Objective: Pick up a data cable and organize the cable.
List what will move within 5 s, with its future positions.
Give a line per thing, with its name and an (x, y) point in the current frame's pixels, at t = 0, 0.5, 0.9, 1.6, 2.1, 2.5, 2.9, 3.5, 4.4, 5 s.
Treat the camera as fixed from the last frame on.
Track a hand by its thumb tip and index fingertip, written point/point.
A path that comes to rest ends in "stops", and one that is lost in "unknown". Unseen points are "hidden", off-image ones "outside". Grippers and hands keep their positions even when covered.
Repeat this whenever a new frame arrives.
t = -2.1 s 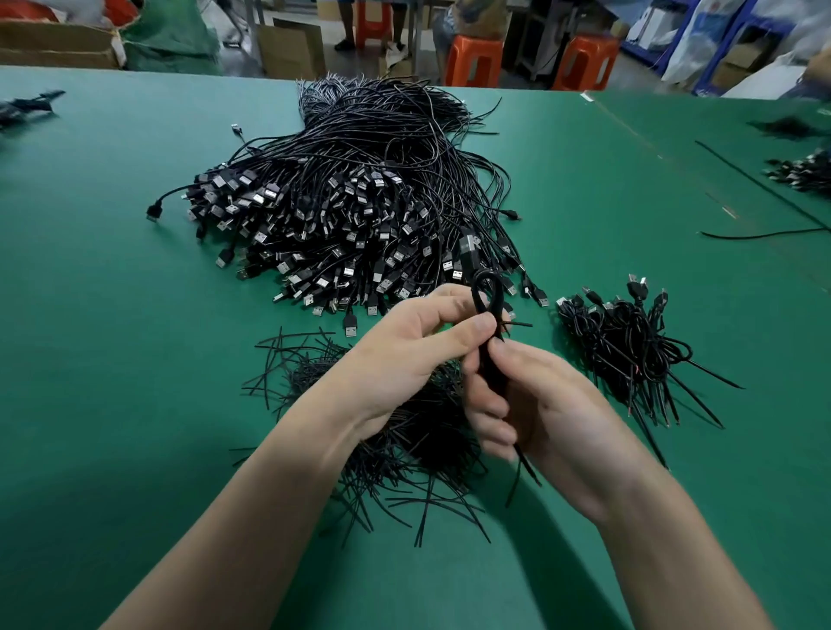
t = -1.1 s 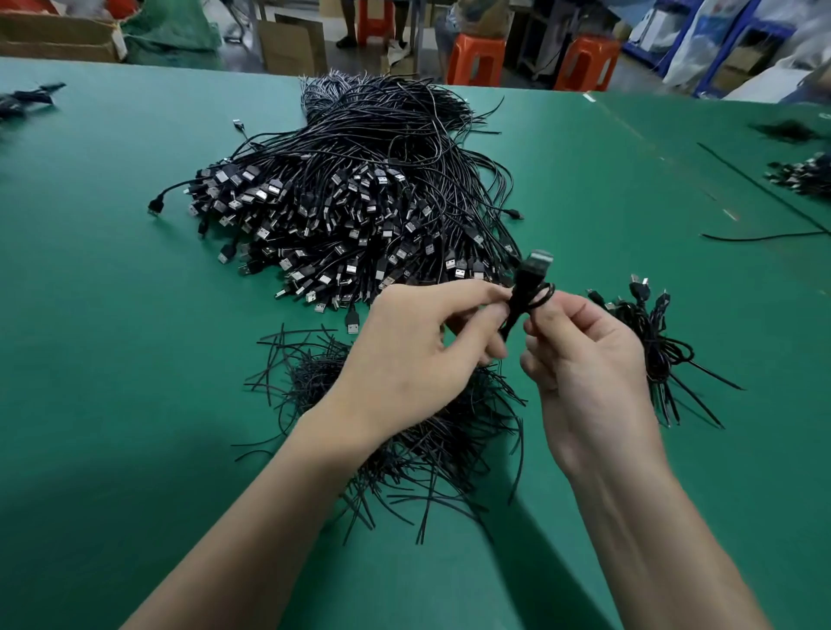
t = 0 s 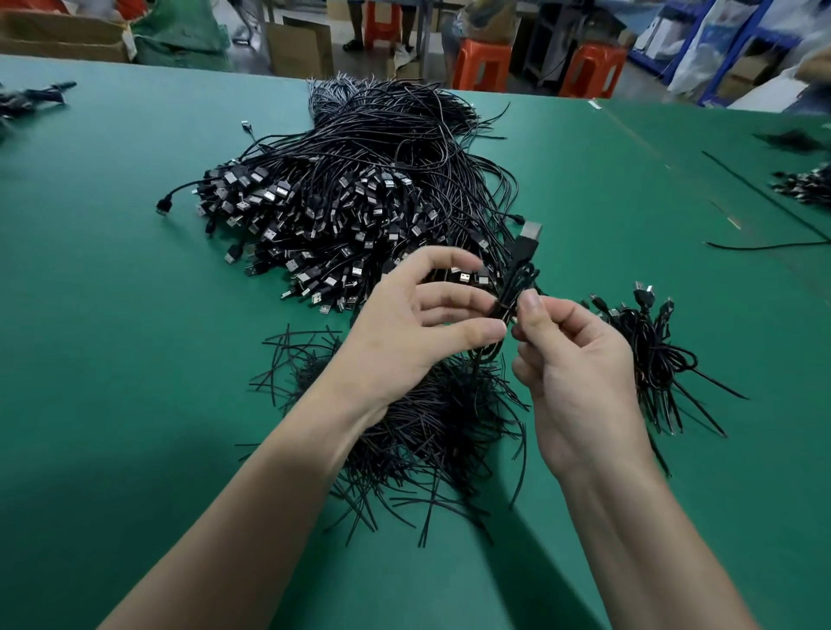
black USB data cable: (508, 301) (520, 344) (515, 318) (555, 320) (593, 321) hidden hidden hidden hidden hidden
black USB data cable: hidden hidden hidden hidden hidden (423, 226) (512, 296) (481, 330) (548, 287) (554, 293)
left hand: (499, 334)/(490, 277) (480, 329)/(517, 318) (514, 346)/(522, 277) (509, 294)/(522, 282) (425, 232)/(399, 239) (424, 231)/(405, 262) (529, 410)/(503, 444) (464, 294)/(471, 303) (494, 309)/(497, 326) (507, 320)/(524, 355)
right hand: (519, 295)/(520, 308) (503, 325)/(502, 318) (514, 330)/(507, 330) (548, 309)/(549, 297) (555, 314)/(570, 299) (522, 281)/(507, 301) (509, 273)/(465, 281) (479, 336)/(503, 395) (567, 222)/(521, 233) (566, 240)/(520, 235)

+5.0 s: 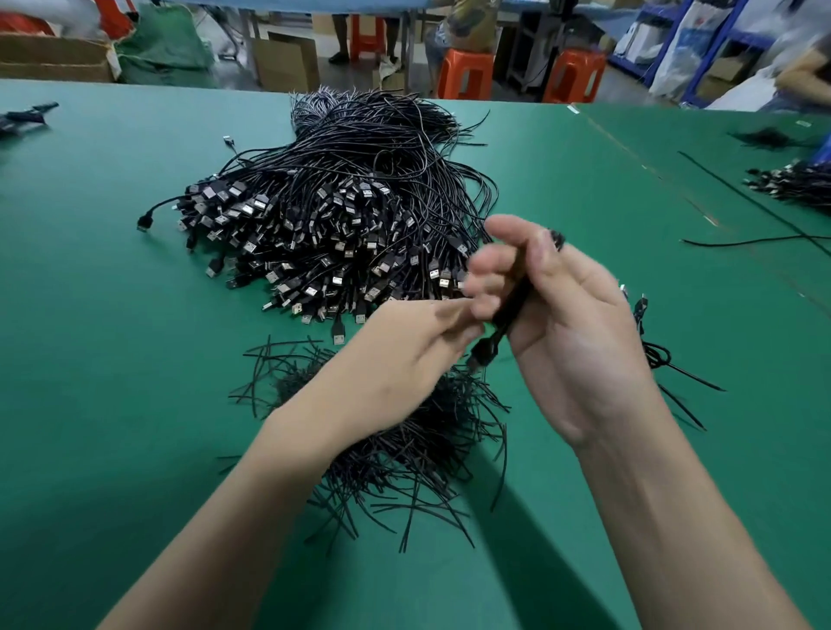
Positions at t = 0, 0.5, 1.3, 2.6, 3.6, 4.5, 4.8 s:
black USB data cable: (515, 296) (455, 335) (445, 345) (457, 336) (476, 324) (489, 321) (479, 323)
left hand: (475, 324)/(490, 357) (454, 302)/(439, 305) (441, 303)/(428, 314) (448, 316)/(490, 326) (451, 334)/(451, 331) (398, 378)/(394, 384) (407, 353)/(402, 360)
right hand: (525, 245)/(479, 241) (447, 345)/(420, 391) (475, 314)/(474, 323) (445, 330)/(456, 380) (464, 333)/(467, 371) (476, 331)/(470, 365) (469, 334)/(465, 368)

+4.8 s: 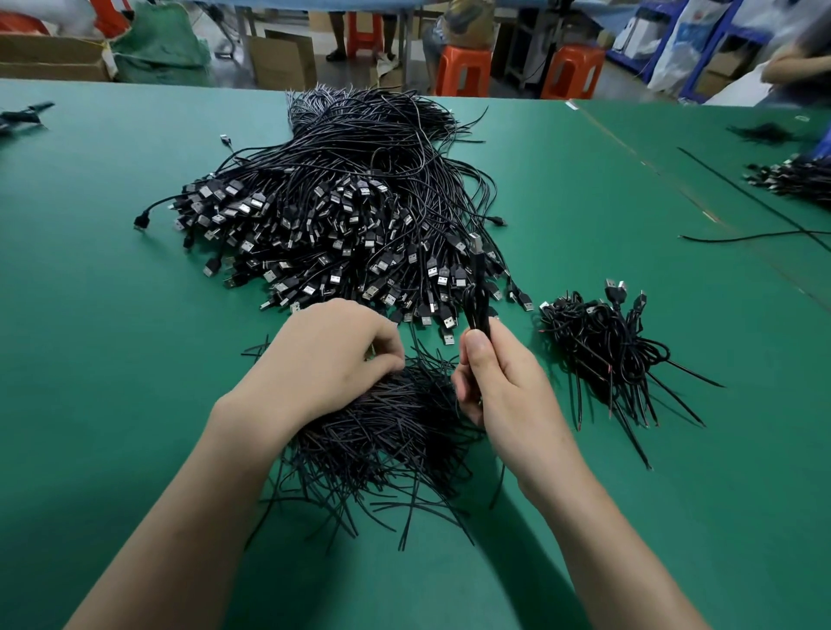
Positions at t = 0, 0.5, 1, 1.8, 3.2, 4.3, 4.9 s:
black USB data cable: (478, 321) (429, 319) (499, 291) (463, 301) (463, 321) (488, 288) (471, 310)
black twist tie: (403, 360) (404, 341) (463, 327) (447, 313) (477, 318) (496, 301) hidden
left hand: (406, 352)/(400, 358) (413, 298)/(428, 301) (449, 328)/(456, 327) (438, 314)/(454, 312) (458, 321)/(468, 358) (482, 307)/(475, 293) (465, 309)/(443, 247)
right hand: (468, 332)/(464, 366) (418, 333)/(398, 351) (483, 299)/(459, 329) (458, 308)/(469, 354) (457, 322)/(466, 376) (500, 291)/(502, 302) (479, 288)/(486, 314)

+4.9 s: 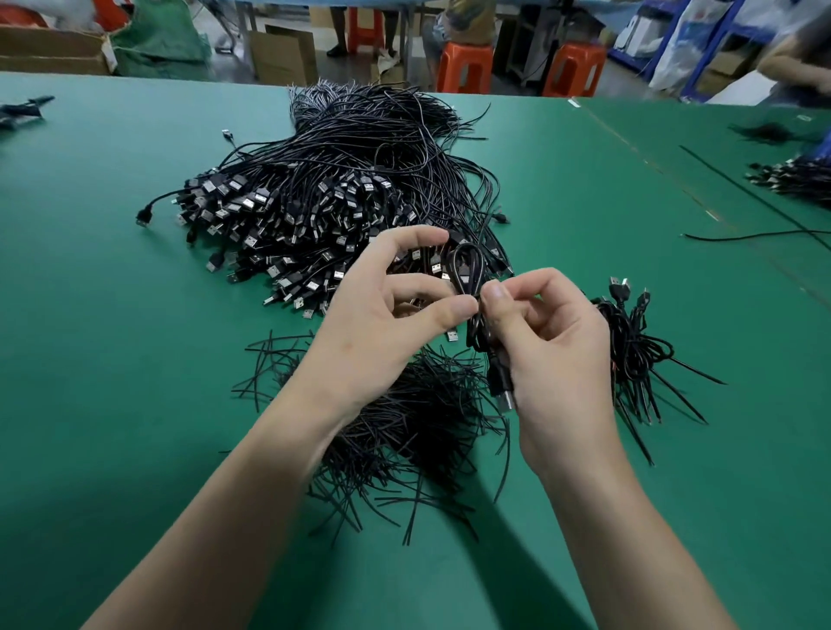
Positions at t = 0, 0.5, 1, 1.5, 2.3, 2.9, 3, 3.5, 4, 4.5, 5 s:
black USB data cable: (478, 305) (498, 298) (490, 318) (497, 297) (500, 309) (518, 329) (514, 341) (535, 295) (551, 327) (550, 317) hidden
black USB data cable: hidden hidden hidden hidden hidden hidden hidden hidden hidden (341, 188) (420, 243)
left hand: (472, 304)/(450, 241) (472, 301)/(485, 273) (483, 322)/(473, 294) (488, 322)/(500, 269) (503, 330)/(480, 278) (471, 310)/(490, 300) (464, 306)/(489, 302) (410, 263)/(427, 234) (340, 192)/(317, 198) (331, 194)/(319, 208) (456, 314)/(451, 330)
right hand: (486, 283)/(493, 309) (501, 291)/(510, 304) (499, 281)/(507, 306) (499, 290)/(513, 302) (516, 283)/(521, 307) (502, 323)/(514, 313) (503, 316)/(511, 320) (546, 292)/(541, 292) (581, 291)/(586, 300) (498, 365)/(524, 362) (487, 276)/(444, 315)

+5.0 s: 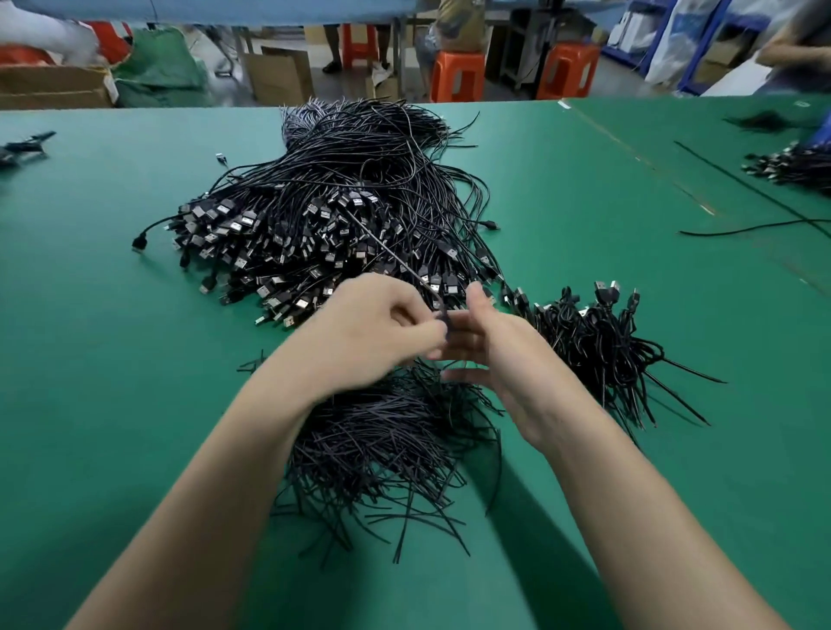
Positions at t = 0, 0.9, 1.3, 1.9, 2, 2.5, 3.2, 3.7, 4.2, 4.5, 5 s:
black USB data cable: (396, 260) (474, 323) (508, 317) (483, 373) (508, 301) (487, 380) (462, 346) (444, 349) (483, 298) (505, 283) (453, 317)
left hand: (437, 329)/(431, 344) (454, 314)/(467, 323) (485, 336)/(499, 377) (453, 318)/(490, 350) (468, 347)/(484, 396) (447, 309)/(491, 318) (451, 326)/(459, 300) (441, 305)/(437, 319) (473, 290)/(467, 285) (490, 317)/(487, 313) (447, 306)/(464, 345)
right hand: (466, 288)/(426, 329) (477, 303)/(475, 355) (559, 212)/(498, 201) (480, 269)/(457, 293) (508, 246)/(470, 264) (476, 276)/(426, 316) (440, 341)/(417, 391) (446, 320)/(455, 340) (497, 266)/(403, 290) (502, 262)/(447, 279) (443, 312)/(447, 364)

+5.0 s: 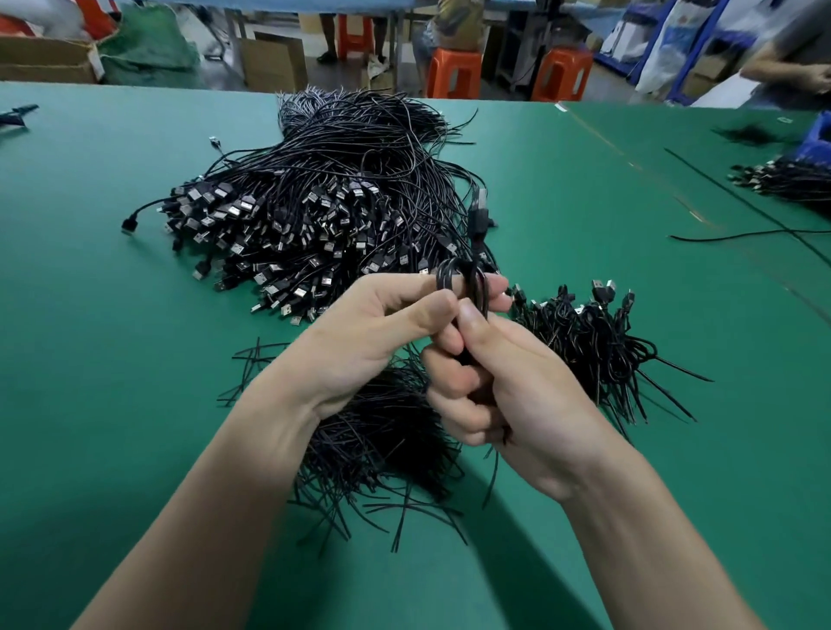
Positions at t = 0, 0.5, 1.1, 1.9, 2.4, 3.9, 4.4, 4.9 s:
black USB data cable: (465, 305) (454, 310) (471, 304) (455, 319) (492, 292) (472, 304) (460, 301) (483, 299)
black twist tie: hidden hidden hidden (442, 329) (467, 309) (500, 294) (489, 296) (492, 296)
left hand: (462, 293)/(472, 335) (448, 282)/(458, 326) (387, 393)/(390, 395) (435, 339)/(449, 335) (448, 313)/(476, 299) (472, 298)/(475, 323) (459, 294)/(481, 299) (477, 302)/(487, 307)
right hand: (455, 300)/(459, 351) (463, 302)/(432, 343) (473, 321)/(470, 367) (456, 336)/(457, 377) (489, 305)/(474, 350) (477, 313)/(452, 348) (493, 313)/(515, 288) (504, 287)/(509, 307)

